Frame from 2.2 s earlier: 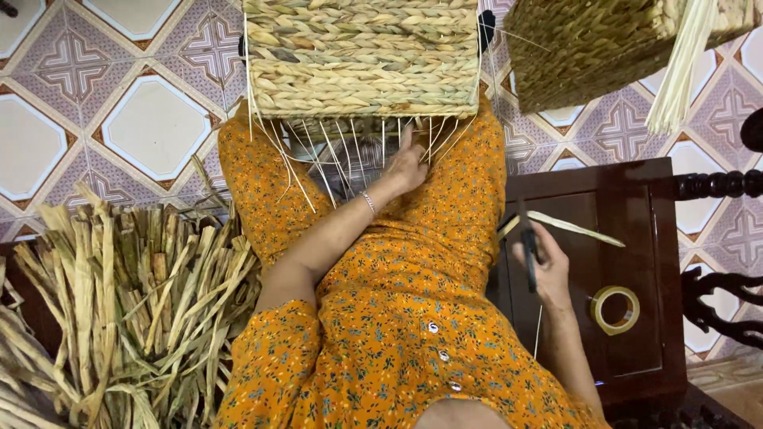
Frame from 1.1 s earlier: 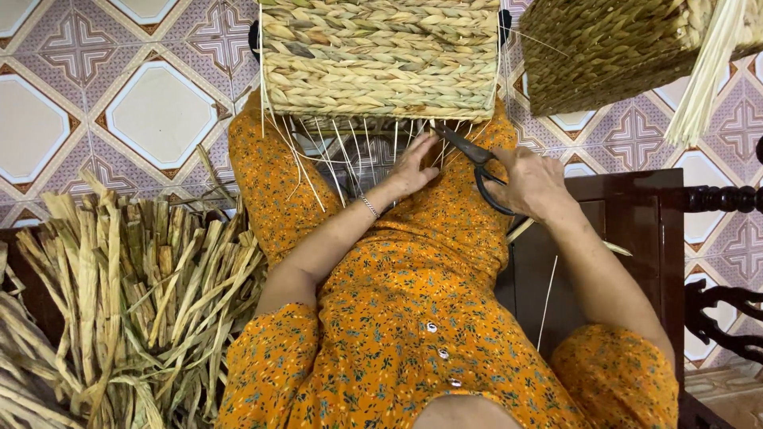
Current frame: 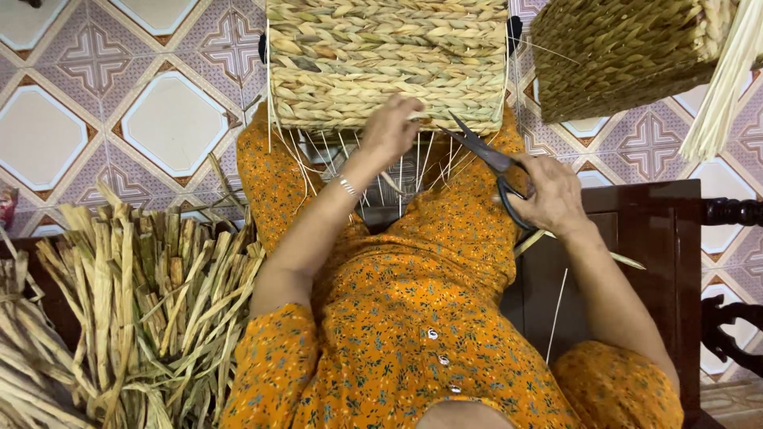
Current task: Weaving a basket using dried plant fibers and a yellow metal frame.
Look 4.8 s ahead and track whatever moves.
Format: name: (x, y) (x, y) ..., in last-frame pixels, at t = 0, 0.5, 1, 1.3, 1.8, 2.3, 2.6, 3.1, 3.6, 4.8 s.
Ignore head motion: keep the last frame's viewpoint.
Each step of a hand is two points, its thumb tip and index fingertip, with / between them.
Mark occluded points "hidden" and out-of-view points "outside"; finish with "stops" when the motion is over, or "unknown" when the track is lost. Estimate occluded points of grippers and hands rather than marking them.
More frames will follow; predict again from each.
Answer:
black scissors: (494, 161) (470, 160) (461, 164) (466, 147) (439, 123) (460, 129) (472, 121) (468, 119) (459, 116) (483, 84)
long dried fiber strip: (391, 182) (399, 137) (407, 89) (354, 135) (363, 133) (359, 128) (362, 126) (366, 124) (364, 125) (368, 96)
left hand: (418, 124)/(423, 103) (418, 118)/(416, 115) (413, 99)/(413, 101) (361, 74)/(363, 74) (385, 79)/(379, 82) (377, 66)/(369, 65) (419, 59)/(422, 62) (425, 60)/(419, 66) (422, 60)/(418, 64) (424, 17)/(428, 24)
right hand: (493, 201)/(512, 157) (479, 189)/(485, 151) (468, 187)/(474, 153) (464, 177)/(481, 138) (448, 151)/(451, 112) (464, 155)/(473, 121) (471, 152)/(487, 115) (474, 147)/(484, 110) (462, 143)/(474, 108) (486, 111)/(501, 73)

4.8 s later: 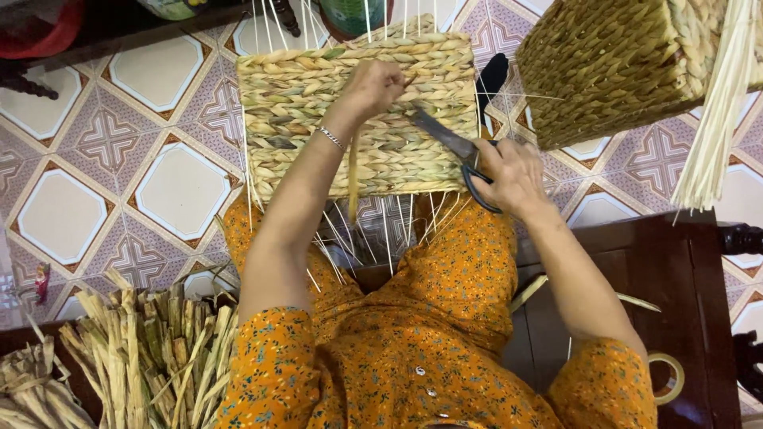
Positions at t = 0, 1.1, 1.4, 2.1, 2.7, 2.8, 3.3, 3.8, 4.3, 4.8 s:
yellow metal basket frame with woven base: (360, 118) (360, 118) (360, 118) (360, 118) (361, 114) (354, 111) (343, 107) stops
black scissors: (464, 151) (431, 117) (407, 98) (392, 79) (407, 93) (405, 98) (350, 139) (342, 135) (347, 141) (399, 133)
long dried fiber strip: (353, 169) (322, 155) (319, 147) (311, 130) (268, 131) (234, 144) (237, 204) (237, 207) (253, 203) (194, 206)
left hand: (399, 90)/(404, 96) (315, 58)/(318, 64) (339, 49)/(338, 50) (341, 42)/(340, 43) (266, 42)/(265, 50) (205, 69)/(206, 81) (231, 126)/(236, 121) (274, 121)/(266, 121) (279, 110)/(277, 121) (173, 135)/(173, 138)
right hand: (470, 176)/(481, 141) (443, 148)/(444, 108) (422, 129)/(420, 88) (406, 110)/(405, 66) (413, 118)/(414, 86) (414, 124)/(415, 94) (367, 158)/(359, 127) (365, 158)/(346, 121) (366, 162)/(355, 129) (397, 153)/(398, 124)

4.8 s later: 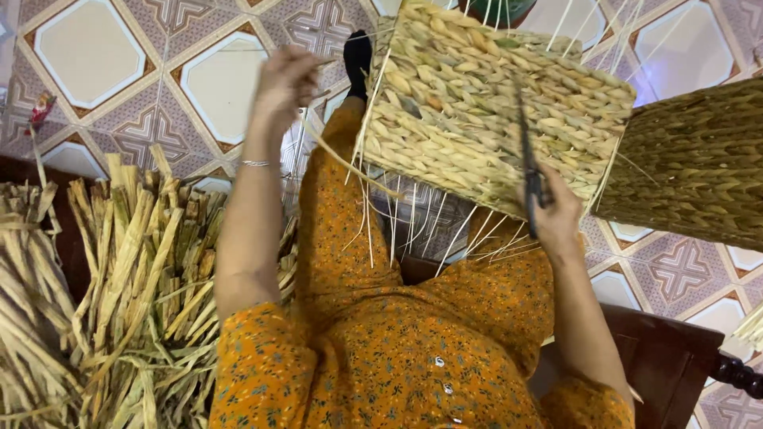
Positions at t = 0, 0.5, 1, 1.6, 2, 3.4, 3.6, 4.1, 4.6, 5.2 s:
yellow metal basket frame with woven base: (495, 113) (501, 119) (492, 121) (485, 119) (490, 116) (494, 120) (494, 123) (496, 121) (498, 129) (491, 147)
black scissors: (531, 173) (534, 195) (468, 180) (447, 146) (442, 152) (434, 154) (438, 159) (496, 165) (488, 178) (621, 213)
long dried fiber strip: (346, 164) (294, 166) (291, 157) (287, 146) (287, 146) (287, 146) (287, 146) (287, 146) (287, 146) hidden
left hand: (315, 57)/(314, 60) (233, 80)/(239, 83) (388, 123)/(378, 74) (385, 106)/(375, 100) (365, 101)/(372, 97) (382, 105)/(378, 108) (378, 102)/(376, 107) (390, 79)/(393, 68) (393, 76)/(393, 72) (397, 83)/(391, 82)
right hand: (518, 190)/(534, 163) (520, 219)/(540, 199) (465, 208)/(486, 175) (462, 174)/(466, 137) (459, 181)/(460, 142) (447, 181)/(450, 147) (452, 186)/(453, 151) (489, 190)/(508, 165) (482, 205)/(501, 180) (595, 220)/(608, 213)

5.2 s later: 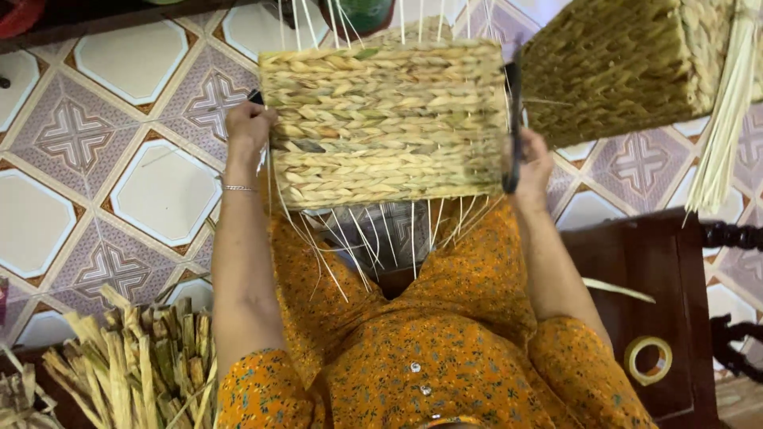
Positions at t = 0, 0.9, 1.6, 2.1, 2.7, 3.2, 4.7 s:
yellow metal basket frame with woven base: (385, 124) (375, 107) (373, 125) (371, 134) (423, 58) (413, 192) (405, 234)
black scissors: (514, 125) (580, 243) (584, 217) (584, 217) (584, 217) (584, 217) (566, 254)
left hand: (273, 112)/(268, 114) (267, 126)/(257, 114) (244, 95)/(243, 96) (247, 95)/(248, 103) (102, 53)/(168, 43) (250, 288)/(171, 242) (274, 311)/(287, 301)
right hand: (501, 142)/(510, 129) (564, 256)/(588, 248) (534, 146)/(534, 135) (476, 93)/(481, 87) (716, 44)/(618, 69) (577, 200)/(606, 167) (559, 287)/(568, 270)

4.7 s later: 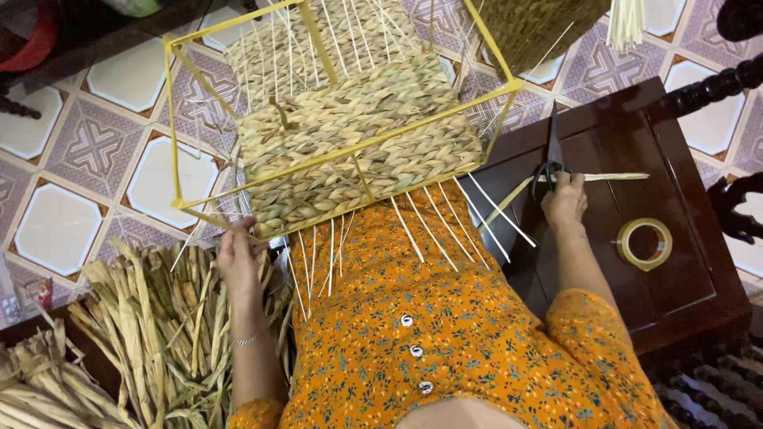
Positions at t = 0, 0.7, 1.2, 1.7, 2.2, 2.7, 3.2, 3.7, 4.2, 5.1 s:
yellow metal basket frame with woven base: (360, 145) (371, 137) (364, 127) (361, 132) (360, 141) stops
black scissors: (553, 155) (550, 186) (545, 183) (537, 180) (519, 195) (522, 212) (462, 201) (424, 202) (422, 204) (421, 197)
left hand: (235, 231)/(250, 225) (359, 129)/(363, 129) (467, 135)/(492, 113) (477, 122)/(480, 121) (469, 113)/(472, 117) (389, 152)/(392, 144) (374, 175)/(380, 172) (371, 172)/(371, 169) (358, 161)/(356, 155) (333, 152)/(336, 146)
right hand: (551, 192)/(558, 172) (541, 212)/(557, 173) (543, 219)/(558, 176) (542, 213)/(551, 172) (527, 222)/(530, 187) (524, 241)/(541, 204) (486, 227)/(478, 188) (449, 228)/(436, 189) stops

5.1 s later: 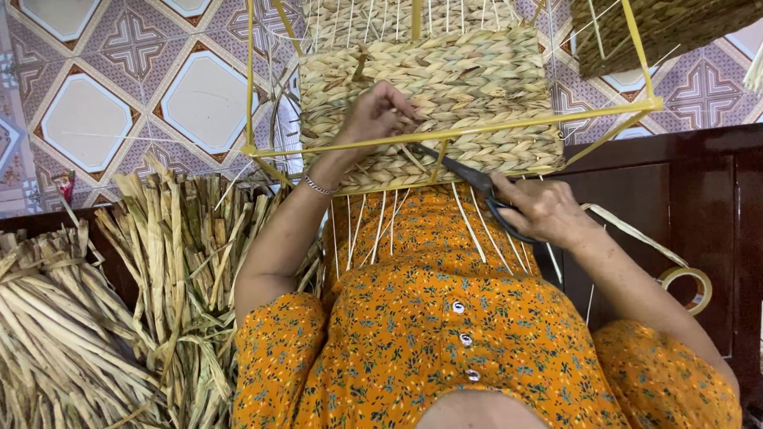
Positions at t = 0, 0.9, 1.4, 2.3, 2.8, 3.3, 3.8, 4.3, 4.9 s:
black scissors: (479, 182) (502, 193) (500, 192) (490, 186) (494, 168) (419, 171) (405, 174) (412, 169) (412, 170)
left hand: (399, 115)/(404, 110) (431, 121)/(420, 125) (428, 109)/(422, 120) (422, 108)/(419, 117) (326, 136)/(327, 131) (319, 168)/(319, 170) (323, 170)/(320, 173) stops
right hand: (502, 214)/(494, 174) (521, 228)/(512, 182) (521, 219)/(511, 180) (513, 212)/(506, 173) (516, 199)/(511, 159) (457, 193)/(426, 152) (442, 192)/(422, 162) (444, 180)/(425, 161) (441, 183)/(423, 164)

